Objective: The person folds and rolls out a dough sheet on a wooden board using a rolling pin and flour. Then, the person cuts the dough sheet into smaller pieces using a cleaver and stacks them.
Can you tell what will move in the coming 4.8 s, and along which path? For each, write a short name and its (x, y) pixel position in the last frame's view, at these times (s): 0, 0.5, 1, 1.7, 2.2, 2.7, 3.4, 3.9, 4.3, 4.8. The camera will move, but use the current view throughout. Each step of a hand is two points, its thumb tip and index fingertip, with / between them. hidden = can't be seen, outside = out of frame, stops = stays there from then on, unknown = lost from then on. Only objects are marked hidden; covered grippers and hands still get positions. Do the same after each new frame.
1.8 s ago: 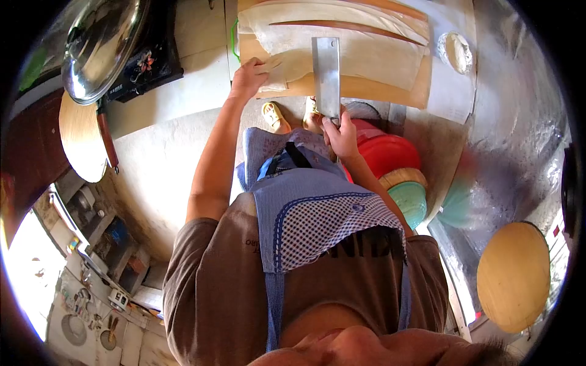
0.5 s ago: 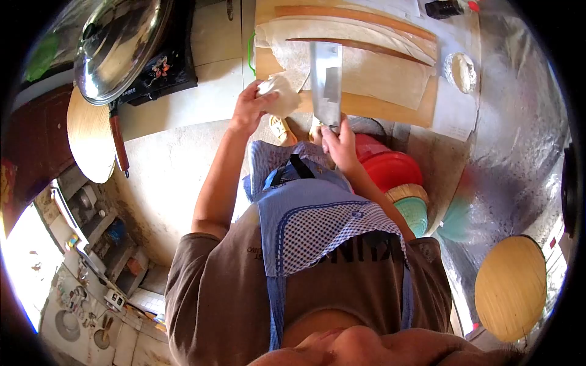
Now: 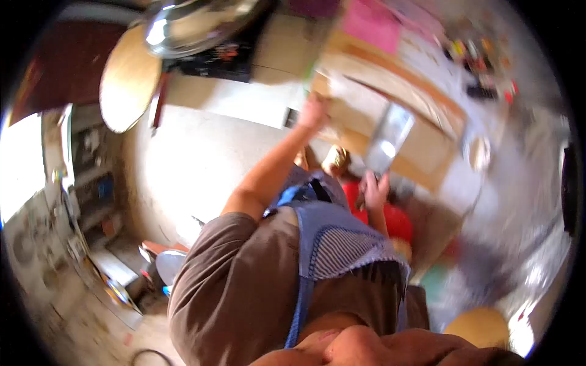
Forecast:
steel cleaver with wooden handle: (387, 142) (369, 122) (355, 122) (446, 191) (514, 171) (502, 139) (505, 143) stops
small dough scrap: (322, 90) (181, 81) (135, 78) stops
left hand: (329, 118)/(327, 103) (148, 98)/(142, 91) (113, 97)/(108, 93) (333, 143)/(337, 137) (354, 138)/(354, 133) (345, 140)/(345, 133) (350, 128)/(353, 123) (343, 125)/(346, 121) (351, 116)/(351, 113) (356, 119)/(361, 115)
right hand: (368, 171)/(376, 162) (353, 158)/(364, 145) (340, 158)/(344, 148) (427, 210)/(434, 204) (523, 172)/(523, 169) (514, 156)/(515, 152) (415, 163)/(420, 159) (416, 159)/(420, 159) (425, 146)/(426, 142) (418, 149)/(421, 145)

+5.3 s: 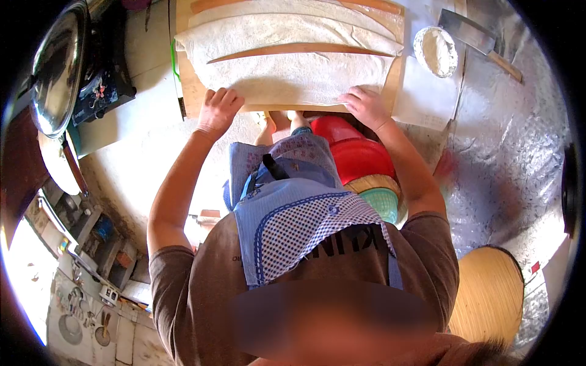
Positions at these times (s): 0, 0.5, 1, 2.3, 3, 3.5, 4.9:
thin tapered rolling pin: (300, 48) (296, 49) (251, 81) (252, 102) (310, 95) (341, 102) (369, 68)
left hand: (234, 107)/(238, 101) (225, 116)/(223, 107) (184, 97)/(184, 90) (206, 115)/(202, 107) (266, 120)/(274, 104) (294, 125)/(304, 108) (302, 69)/(320, 56)
right hand: (346, 104)/(342, 99) (335, 54)/(327, 41) (278, 94)/(273, 80) (281, 84)/(290, 58) (340, 66)/(345, 43) (362, 74)/(370, 52) (380, 81)/(380, 63)

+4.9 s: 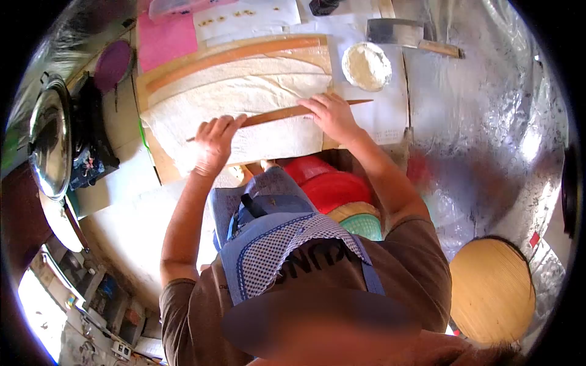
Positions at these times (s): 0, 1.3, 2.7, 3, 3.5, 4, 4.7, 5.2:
thin tapered rolling pin: (279, 114) outside outside outside outside outside hidden hidden
thick long wooden rolling pin: (231, 55) (232, 52) (248, 149) (243, 152) (233, 156) (226, 159) (238, 153) (249, 148)
left hand: (231, 131)/(242, 115) (189, 138)/(191, 128) (211, 166)/(211, 156) (211, 168)/(211, 158) (208, 176)/(209, 161) (209, 180)/(209, 165) (208, 172)/(212, 159) (208, 163)/(211, 153)
right hand: (306, 118)/(300, 102) (280, 50)/(278, 39) (361, 68)/(359, 60) (339, 63)/(337, 57) (174, 123)/(169, 118) (231, 114)/(217, 98) (263, 121)/(255, 95) (362, 74)/(363, 67)

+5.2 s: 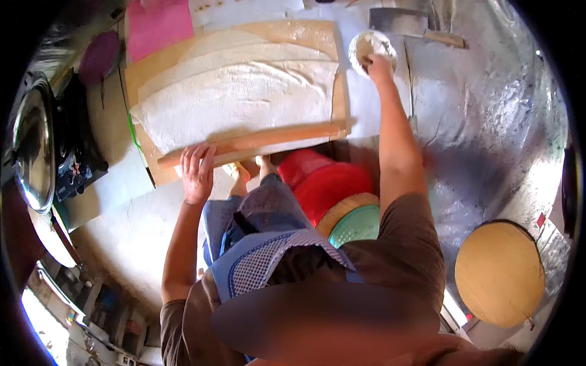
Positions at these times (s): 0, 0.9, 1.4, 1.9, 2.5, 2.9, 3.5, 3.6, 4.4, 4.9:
thick long wooden rolling pin: (255, 140) (247, 130) (243, 127) (234, 123) (236, 131) (236, 131) (236, 131) (236, 131) (236, 125) (240, 130)
left hand: (210, 159)/(213, 147) (203, 145)/(200, 136) (191, 147)/(190, 135) (190, 154)/(191, 146) (201, 172)/(202, 162) (201, 173)/(198, 161) (206, 165)/(203, 156) (201, 162)/(199, 155) (203, 146)/(200, 130) (203, 149)/(201, 131)
right hand: (367, 62)/(366, 56) (267, 66)/(251, 58) (250, 110)/(242, 104) (271, 125)/(261, 115) (280, 150)/(276, 142) (282, 143)/(280, 140) (281, 130)/(279, 128) (281, 129)/(279, 127) (272, 126)/(264, 113) (273, 131)/(269, 119)

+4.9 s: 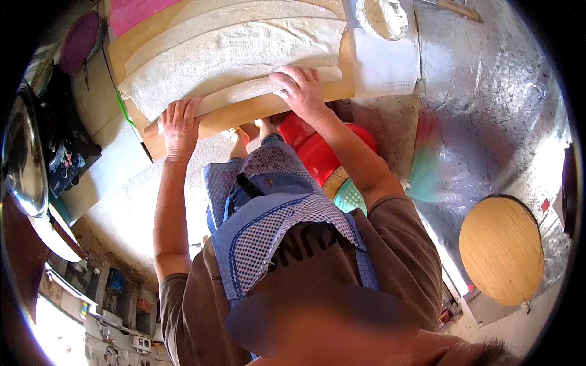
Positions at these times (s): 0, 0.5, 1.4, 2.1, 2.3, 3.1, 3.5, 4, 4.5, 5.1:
large dough sheet: (233, 57) (225, 62) (234, 67) (225, 50) (231, 63) (228, 45) (233, 62) (235, 67) stops
thick long wooden rolling pin: (240, 91) (237, 96) (244, 105) (229, 76) (239, 103) (232, 70) (241, 96) (247, 108) (248, 110) (247, 113)
left hand: (201, 116)/(197, 97) (196, 118)/(194, 101) (246, 131)/(235, 104) (196, 68)/(173, 46) (216, 134)/(194, 107) (171, 70)/(151, 51) (187, 128)/(185, 108) (194, 138)/(188, 121) (193, 138)/(187, 121) (188, 145)/(185, 126)
right hand: (278, 91)/(273, 78) (286, 91)/(280, 77) (252, 127)/(246, 99) (241, 49)/(247, 18) (266, 111)/(261, 83) (287, 32)/(292, 7) (290, 93)/(282, 76) (293, 104)/(290, 88) (292, 106)/(292, 89) (290, 110)/(290, 94)

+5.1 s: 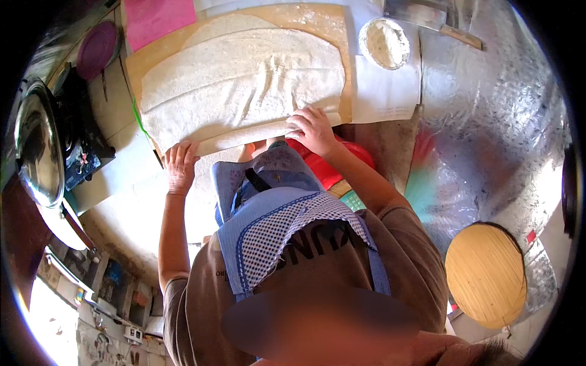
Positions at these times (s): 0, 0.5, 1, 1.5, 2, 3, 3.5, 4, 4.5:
large dough sheet: (245, 86) (241, 81) stops
thick long wooden rolling pin: (252, 134) (246, 126) (255, 120) (249, 134) (237, 138) (247, 133) (243, 134) (237, 124) (242, 129)
left hand: (197, 158)/(195, 142) (193, 138)/(179, 117) (198, 145)/(193, 129) (202, 160)/(197, 144) (201, 163)/(197, 146) (204, 160)/(196, 144) (207, 161)/(197, 143) (197, 133)/(180, 114) (199, 146)/(184, 124)
right hand: (290, 135)/(290, 121) (288, 112)/(291, 83) (374, 50)/(374, 40) (329, 41)/(325, 33) (137, 134)/(129, 134) (309, 72)/(301, 69) (267, 96)/(263, 70) (282, 103)/(284, 79) (287, 111)/(290, 88)

